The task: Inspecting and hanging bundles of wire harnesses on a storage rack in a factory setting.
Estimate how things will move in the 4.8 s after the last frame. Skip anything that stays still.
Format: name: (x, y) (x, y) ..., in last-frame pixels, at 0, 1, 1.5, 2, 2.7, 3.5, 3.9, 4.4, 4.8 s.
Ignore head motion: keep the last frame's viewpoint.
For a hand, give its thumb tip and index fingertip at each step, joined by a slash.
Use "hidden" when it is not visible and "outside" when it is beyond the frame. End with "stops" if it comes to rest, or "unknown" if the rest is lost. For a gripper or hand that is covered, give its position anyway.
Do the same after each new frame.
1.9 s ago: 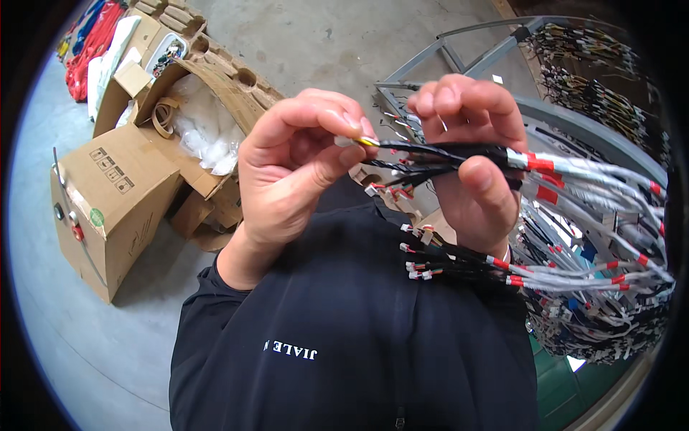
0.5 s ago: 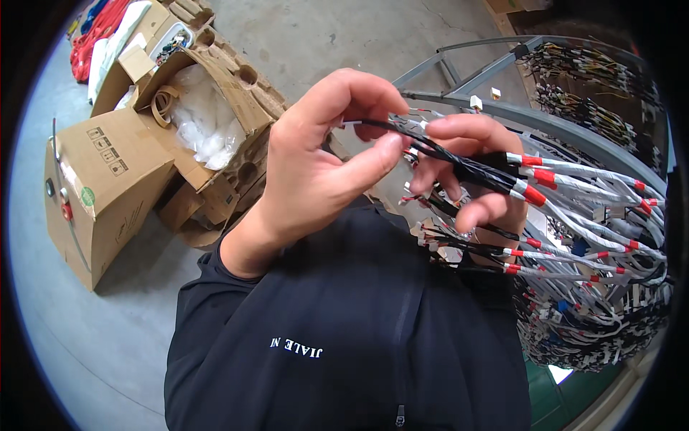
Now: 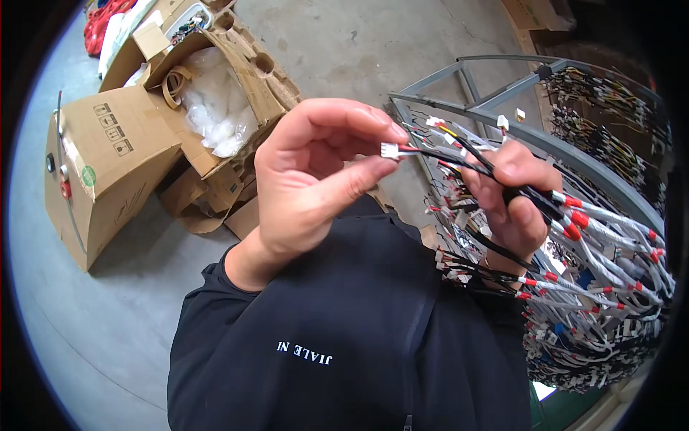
bundle of wire harnesses with red tape: (565, 215) (576, 190) (577, 195) (576, 200) (573, 201) (572, 193) (570, 187) (571, 204) (573, 188)
left hand: (384, 167)/(374, 118) (439, 186)/(439, 161) (464, 200)/(480, 170) (461, 206)/(470, 175) (461, 196)/(467, 164) (461, 185)/(474, 149) (434, 200)/(425, 151) (432, 83)/(437, 52) (432, 188)/(429, 139)
right hand: (524, 220)/(495, 166) (482, 202)/(493, 115) (488, 187)/(487, 146) (484, 199)/(510, 166) (481, 185)/(508, 166) (485, 178)/(504, 157) (491, 155)/(496, 117) (470, 190)/(471, 163) (486, 167)/(474, 147)

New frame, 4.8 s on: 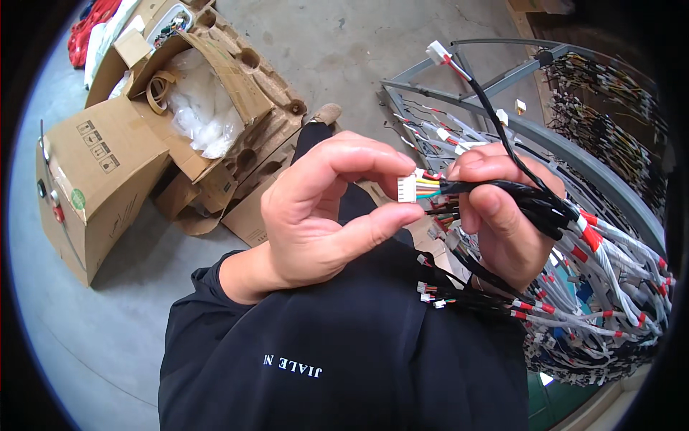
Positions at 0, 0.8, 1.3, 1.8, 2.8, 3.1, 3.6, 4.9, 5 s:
bundle of wire harnesses with red tape: (581, 230) (583, 231) (583, 232) (580, 228) (578, 235) (561, 303) (559, 312) (555, 320) (555, 319)
left hand: (409, 218)/(402, 163) (411, 223)/(402, 180) (406, 213)/(400, 174) (404, 216)/(400, 183) (422, 245)/(457, 240) (420, 250)/(475, 255) (421, 297)/(440, 266) (398, 286)/(417, 269) (397, 292)/(419, 281)
right hand: (474, 195)/(461, 169) (486, 212)/(460, 173) (474, 206)/(455, 170) (474, 195)/(449, 164) (481, 192)/(484, 148) (474, 308)/(489, 264) (450, 320)/(487, 278) (468, 331)/(488, 278) (464, 326)/(486, 280)

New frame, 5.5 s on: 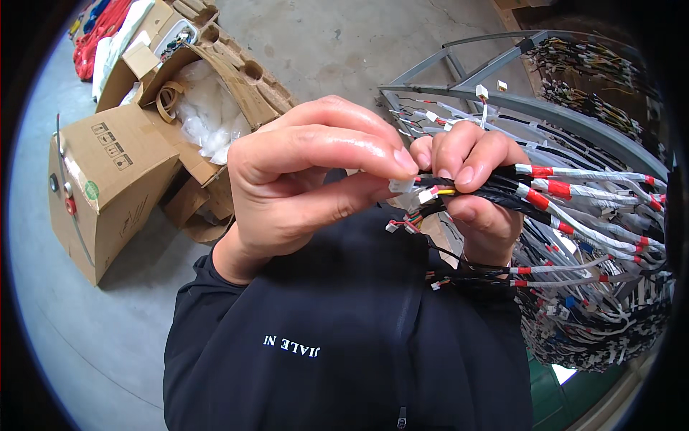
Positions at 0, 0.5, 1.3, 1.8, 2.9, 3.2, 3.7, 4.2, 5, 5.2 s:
bundle of wire harnesses with red tape: (538, 191) (557, 130) (550, 120) (548, 138) (542, 168) (539, 160) (537, 164) (537, 162) (545, 170) (548, 173)
left hand: (384, 194)/(397, 168) (455, 243)/(462, 211) (458, 249)/(464, 238) (448, 210)/(453, 191) (415, 169)/(420, 94) (373, 151)/(368, 91) (363, 162)/(340, 110) (372, 176)/(332, 120) (400, 142)/(403, 123) (417, 133)/(423, 112)
right hand: (445, 216)/(463, 181) (482, 66)/(495, 26) (487, 56)/(480, 37) (473, 90)/(463, 62) (447, 193)/(444, 132) (485, 174)/(464, 126) (485, 190)/(478, 145) (490, 193)/(483, 150) (450, 170)/(454, 133) (454, 165)/(459, 147)

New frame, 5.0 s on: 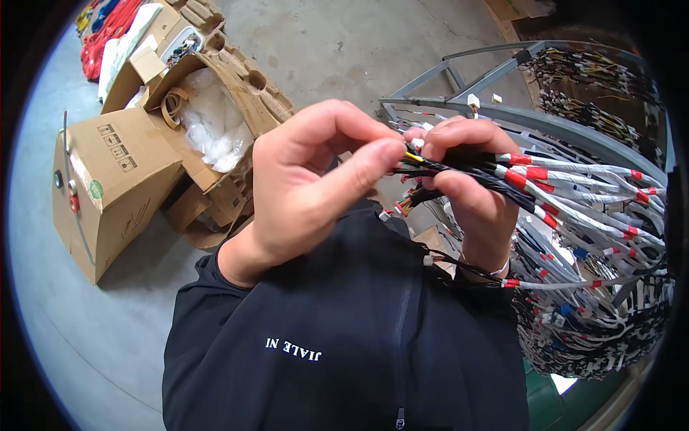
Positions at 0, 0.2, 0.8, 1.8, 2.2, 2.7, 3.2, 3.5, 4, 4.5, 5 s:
bundle of wire harnesses with red tape: (524, 178) (528, 181) (525, 177) (546, 156) (536, 199) (539, 198) (538, 202) (540, 197) (539, 194) (538, 181) (536, 174)
left hand: (387, 155)/(391, 138) (402, 147)/(409, 128) (400, 183)/(407, 141) (426, 236)/(439, 224) (425, 140)/(421, 147) (411, 191)/(425, 135) (417, 202)/(426, 167) (418, 195)/(425, 160) (428, 185)/(436, 153) (421, 191)/(431, 126) (431, 184)/(429, 130)
right hand: (435, 180)/(440, 146) (438, 176)/(444, 159) (448, 164)/(454, 171) (497, 92)/(493, 67) (451, 192)/(471, 162) (478, 187)/(483, 170) (477, 216)/(488, 181) (462, 197)/(482, 177) (454, 187)/(476, 178) (465, 169)/(485, 166) (467, 173)/(490, 167)

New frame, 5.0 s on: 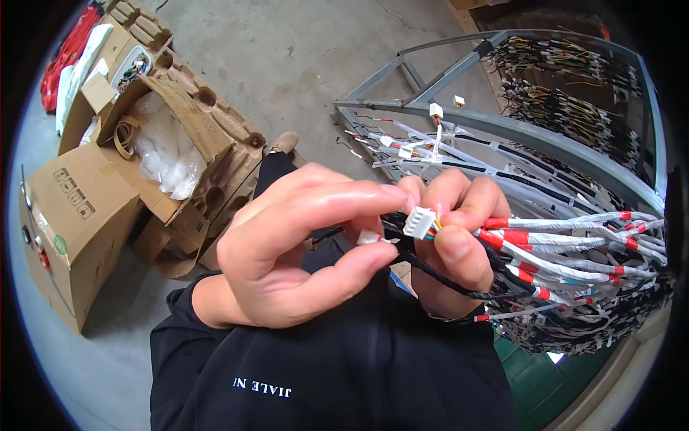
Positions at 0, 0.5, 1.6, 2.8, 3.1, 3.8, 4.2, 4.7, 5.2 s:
bundle of wire harnesses with red tape: (517, 242) (512, 239) (509, 229) (509, 218) (508, 214) (511, 224) (514, 221) (513, 219) (510, 224)
left hand: (386, 259)/(381, 196) (397, 260)/(410, 205) (389, 227)/(404, 185) (367, 218)/(371, 201) (376, 222)/(373, 163) (394, 223)/(414, 200) (402, 215)/(425, 197) (405, 213)/(431, 194) (396, 228)/(405, 199)
right hand: (431, 241)/(460, 230) (424, 244)/(459, 227) (420, 227)/(451, 211) (433, 194)/(453, 172) (432, 195)/(456, 176) (425, 265)/(447, 201) (431, 231)/(428, 194) (448, 203)/(429, 197) (424, 212)/(430, 200)

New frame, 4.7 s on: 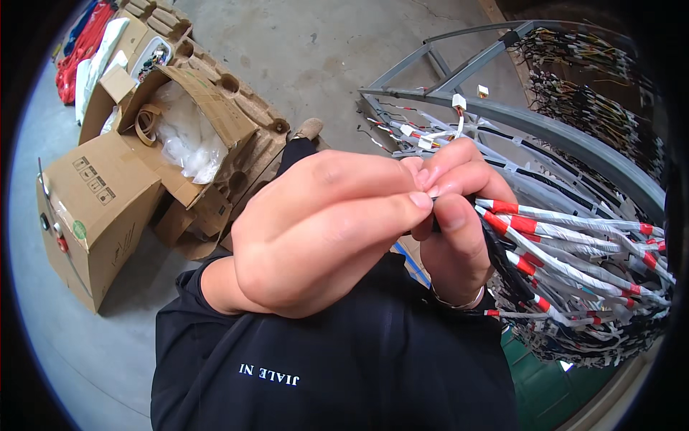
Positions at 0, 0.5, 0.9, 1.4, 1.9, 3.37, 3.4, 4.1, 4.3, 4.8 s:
bundle of wire harnesses with red tape: (521, 228) (517, 234) (515, 234) (516, 228) (531, 206) (535, 251) (534, 252) (531, 272) (527, 268) (520, 272)
left hand: (403, 213)/(424, 196) (394, 228)/(399, 199) (386, 219)/(395, 194) (389, 218)/(398, 193) (340, 136)/(345, 104) (380, 226)/(373, 182) (379, 229)/(372, 190) (385, 268)/(385, 257) (385, 261)/(383, 246) (373, 260)/(384, 249)
right hand: (447, 206)/(431, 197) (422, 214)/(429, 201) (417, 211)/(424, 204) (425, 212)/(422, 199) (437, 180)/(430, 136) (455, 220)/(442, 190) (458, 226)/(443, 197) (431, 265)/(432, 207) (406, 256)/(415, 232) (412, 265)/(416, 256)

